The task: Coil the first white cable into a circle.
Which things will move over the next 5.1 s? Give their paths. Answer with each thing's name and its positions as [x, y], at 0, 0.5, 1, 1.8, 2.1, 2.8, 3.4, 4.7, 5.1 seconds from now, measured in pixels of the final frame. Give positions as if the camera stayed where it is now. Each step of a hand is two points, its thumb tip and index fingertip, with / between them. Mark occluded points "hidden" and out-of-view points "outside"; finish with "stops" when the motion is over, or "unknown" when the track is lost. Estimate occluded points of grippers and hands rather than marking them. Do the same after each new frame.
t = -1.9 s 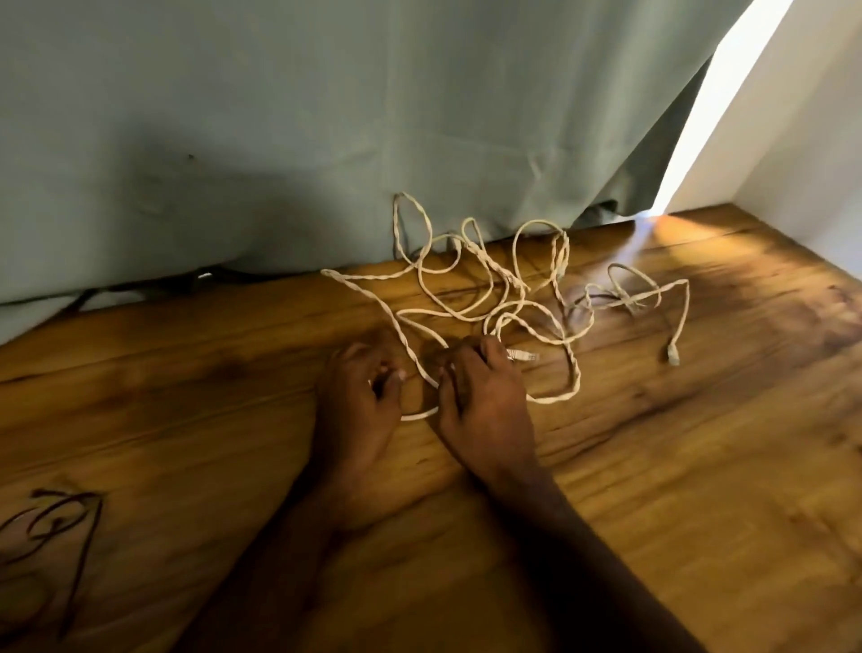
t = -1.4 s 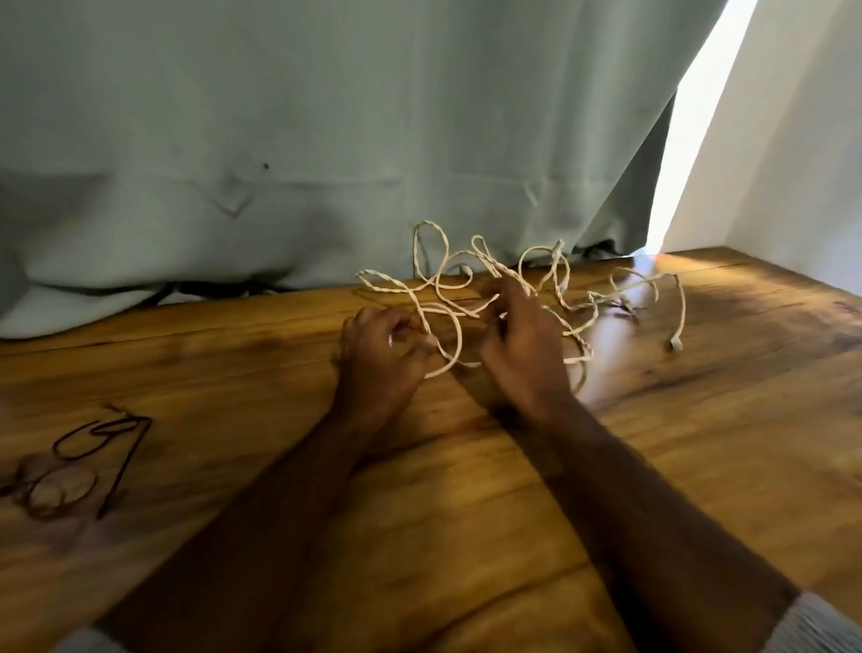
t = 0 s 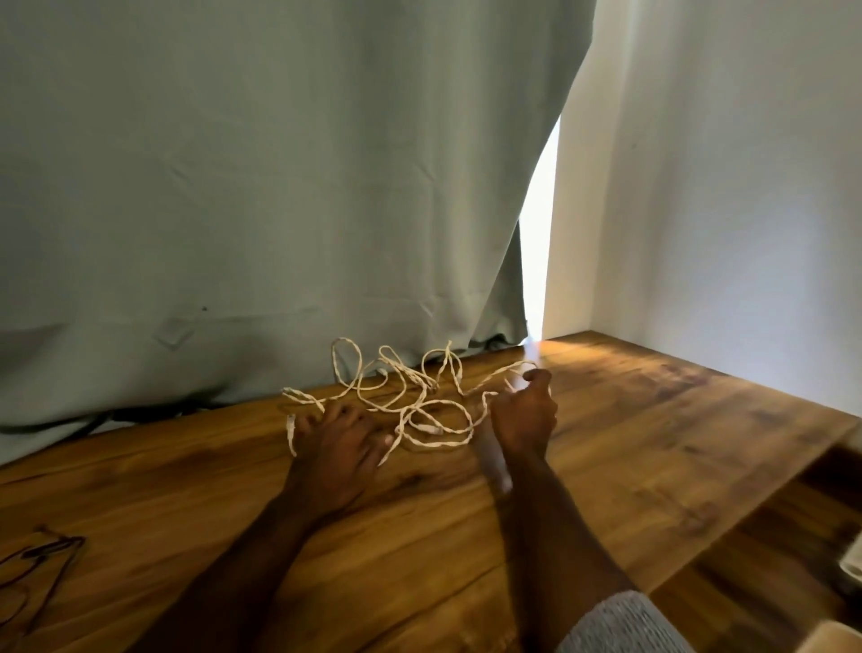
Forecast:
white twisted cable: [353, 390] [355, 396] [327, 390] [277, 422] [263, 436] [282, 437] [281, 414] [285, 303] [304, 266]
second white twisted cable: [451, 397] [452, 395] [422, 382] [380, 393] stops
left hand: [389, 435]/[386, 424] [417, 432]/[411, 401] [365, 379]/[374, 379] [209, 459]/[229, 457] [212, 425]/[247, 482] [233, 461]/[224, 470] [234, 401]/[239, 424] [275, 258]/[290, 278] [284, 291]/[270, 327]
right hand: [507, 390]/[524, 377] [508, 379]/[515, 391] [343, 438]/[341, 418] [308, 428]/[310, 415] [260, 460]/[252, 444] [263, 443]/[267, 434] [319, 382]/[304, 341] [341, 343]/[330, 326] [405, 226]/[389, 220]

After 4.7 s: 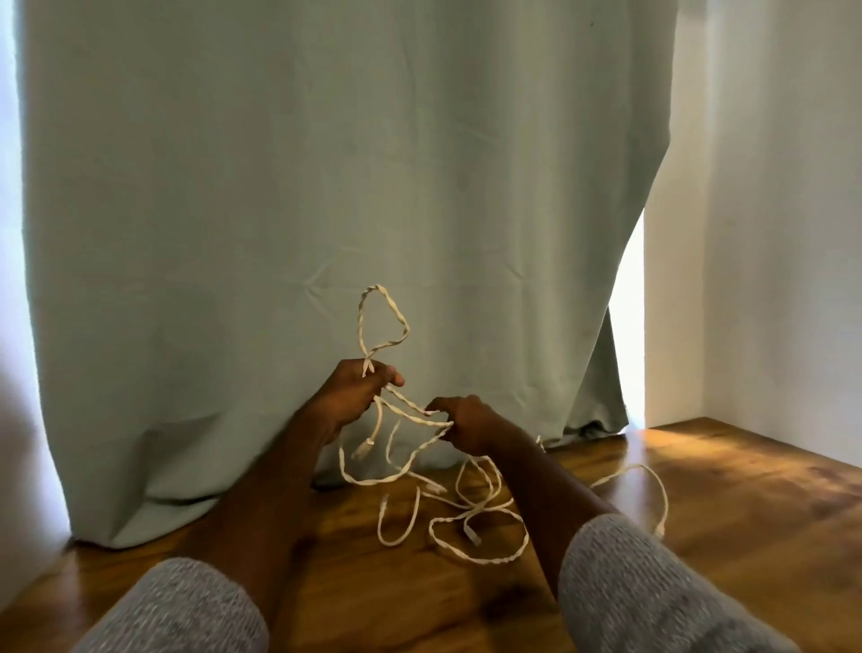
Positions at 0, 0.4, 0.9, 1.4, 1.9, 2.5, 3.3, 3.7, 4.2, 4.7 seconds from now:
white twisted cable: [391, 397] [408, 364] [449, 467] [476, 464] [462, 465] [414, 459] [403, 500] [404, 494] [402, 493] [396, 497]
left hand: [389, 364]/[400, 379] [395, 393]/[382, 424] [403, 400]/[414, 415] [361, 459]/[382, 460] [358, 468]/[382, 489] [338, 424]/[360, 402] [382, 475]/[389, 490] [386, 477]/[375, 517] [381, 465]/[383, 504] [353, 458]/[375, 492]
right hand: [439, 435]/[429, 418] [499, 327]/[484, 322] [490, 373]/[481, 372] [399, 464]/[396, 471] [412, 452]/[415, 453] [410, 455]/[414, 460] [375, 521]/[374, 500] [380, 485]/[384, 485] [387, 462]/[390, 483] [391, 466]/[380, 470]

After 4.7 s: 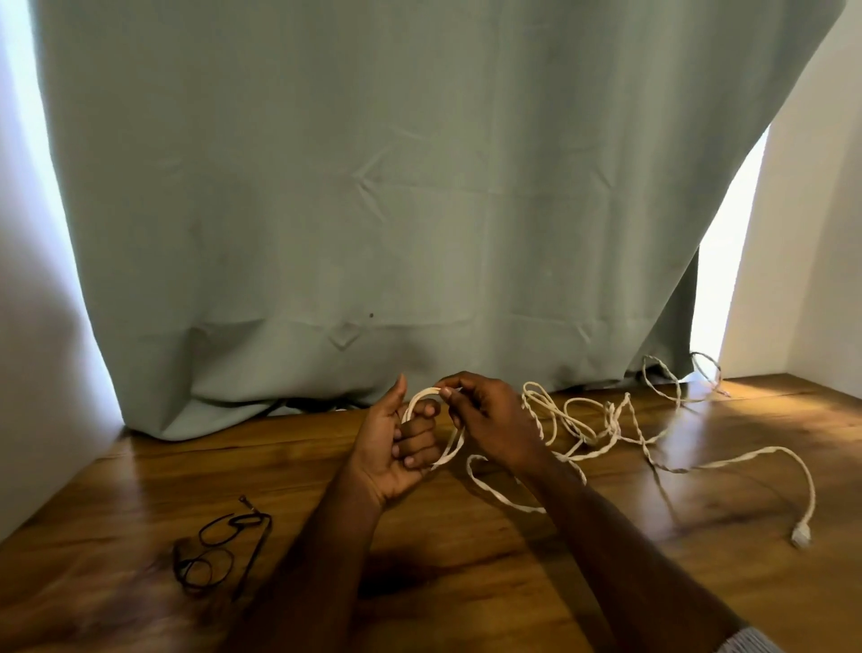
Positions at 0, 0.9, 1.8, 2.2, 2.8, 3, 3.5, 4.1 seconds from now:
white twisted cable: [451, 420] [419, 418] [455, 415] [454, 414] [437, 402] [423, 391] [433, 407] [481, 424]
left hand: [405, 375]/[430, 412] [396, 368]/[409, 355] [431, 370]/[429, 416] [427, 377]/[428, 413] [401, 365]/[414, 385] [394, 362]/[413, 361] [436, 381]/[445, 384] [460, 376]/[467, 410]
right hand: [447, 387]/[435, 390] [447, 447]/[442, 438] [463, 376]/[461, 417] [460, 364]/[470, 412] [460, 386]/[457, 415] [463, 451]/[468, 433] [450, 451]/[445, 442] [477, 385]/[466, 397]

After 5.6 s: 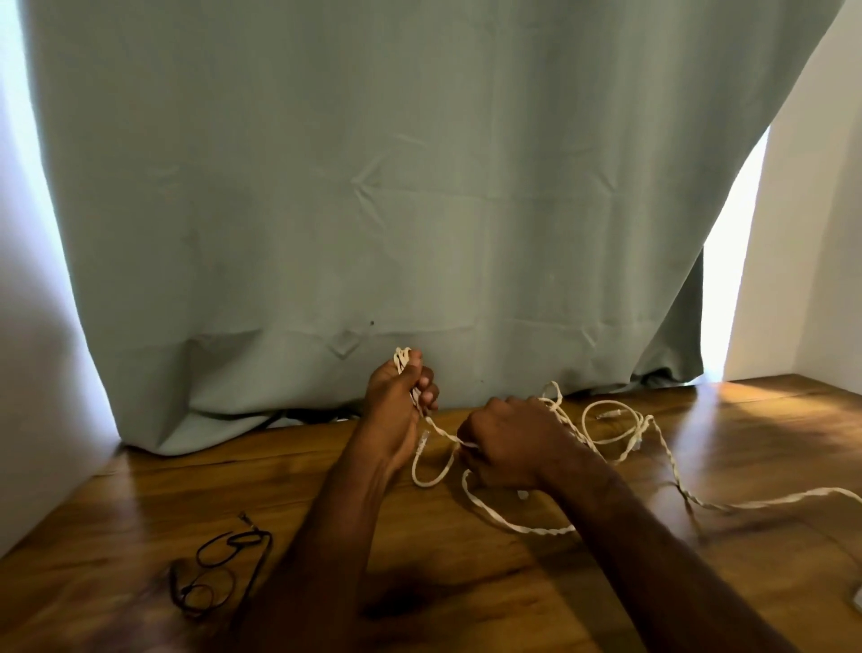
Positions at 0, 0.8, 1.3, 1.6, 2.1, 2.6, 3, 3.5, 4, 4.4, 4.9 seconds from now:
white twisted cable: [420, 401] [474, 417] [461, 406] [464, 402] [455, 405] [444, 400] [444, 394] [450, 430] [456, 433] [461, 441] [465, 437]
left hand: [417, 361]/[425, 360] [457, 390]/[475, 418] [428, 381]/[455, 408] [427, 381]/[454, 407] [419, 381]/[445, 406] [407, 378]/[432, 400] [402, 373]/[413, 400] [417, 387]/[423, 418] [425, 388]/[429, 426] [443, 396]/[446, 431] [438, 386]/[444, 422]
right hand: [452, 449]/[461, 435] [520, 378]/[515, 376] [510, 318]/[504, 312] [534, 284]/[535, 277] [557, 341]/[555, 340] [570, 293]/[575, 295] [557, 316]/[580, 343] [503, 400]/[484, 329] [457, 386]/[436, 425] [476, 393]/[466, 425] [488, 394]/[465, 421]

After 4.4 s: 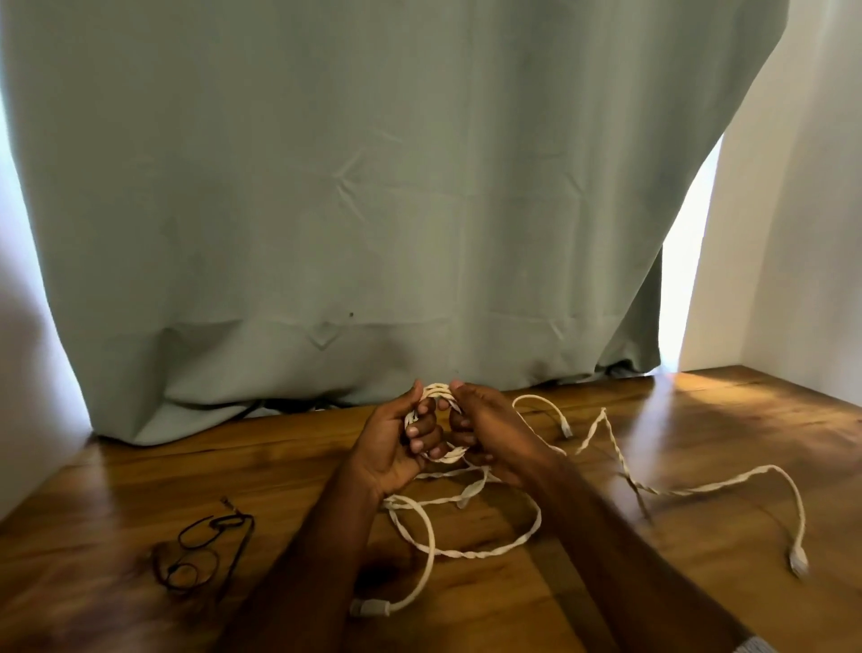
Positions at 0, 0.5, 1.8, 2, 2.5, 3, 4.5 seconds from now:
white twisted cable: [438, 424] [441, 421] [435, 398] [439, 398] [444, 411] [447, 429] [449, 404]
left hand: [421, 382]/[423, 415] [416, 374]/[422, 406] [433, 373]/[450, 386] [428, 376]/[447, 397] [420, 365]/[432, 397] [438, 390]/[424, 415] [427, 361]/[437, 384]
right hand: [452, 379]/[442, 409] [463, 380]/[441, 405] [450, 412]/[437, 383] [468, 374]/[461, 371] [447, 382]/[457, 370] [454, 395]/[443, 401] [474, 373]/[451, 402]

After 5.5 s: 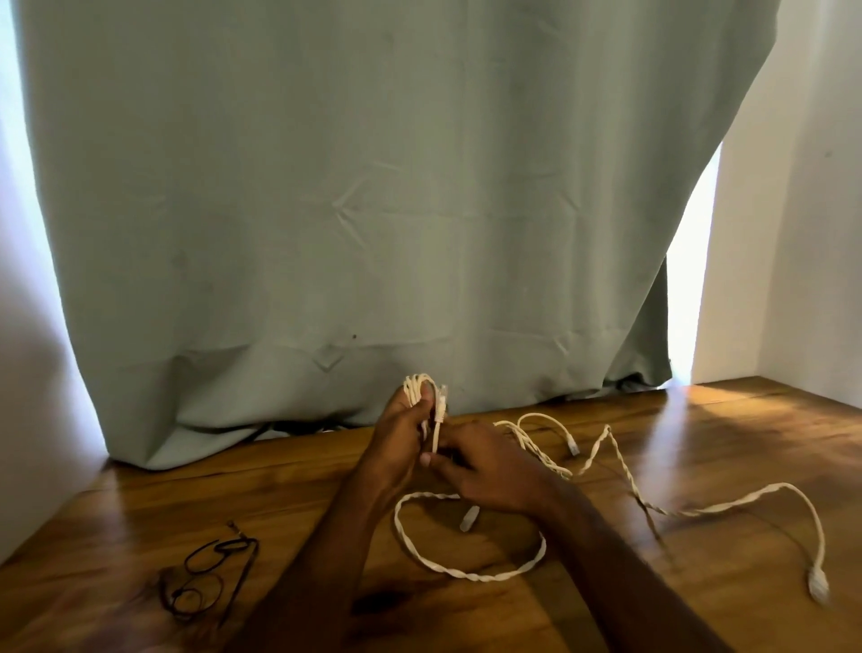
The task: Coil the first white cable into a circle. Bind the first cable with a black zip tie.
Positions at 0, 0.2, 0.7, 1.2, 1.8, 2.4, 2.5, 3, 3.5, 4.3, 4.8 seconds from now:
white twisted cable: [424, 407] [447, 420] [463, 460] [463, 463] [460, 455] [320, 514] [247, 520] [128, 530] [163, 518] [314, 477] [301, 478]
black zip tie: [240, 552] [240, 552] [240, 552] [240, 552] [240, 552] [240, 552] [240, 552] [240, 552] [265, 533] [345, 443] [358, 424]
left hand: [431, 394]/[444, 392] [447, 414]/[474, 412] [458, 410]/[460, 445] [452, 420]/[454, 445] [456, 423]/[459, 445] [303, 457]/[291, 499] [221, 468]/[203, 516] [91, 492]/[75, 539] [126, 478]/[117, 525] [330, 435]/[328, 457] [309, 453]/[312, 456]
right hand: [421, 454]/[417, 456] [438, 433]/[438, 439] [453, 409]/[449, 421] [475, 417]/[459, 433] [479, 378]/[470, 433] [324, 442]/[343, 495] [288, 449]/[291, 500] [241, 544]/[261, 551] [275, 538]/[270, 519] [350, 440]/[348, 439] [388, 426]/[385, 415]

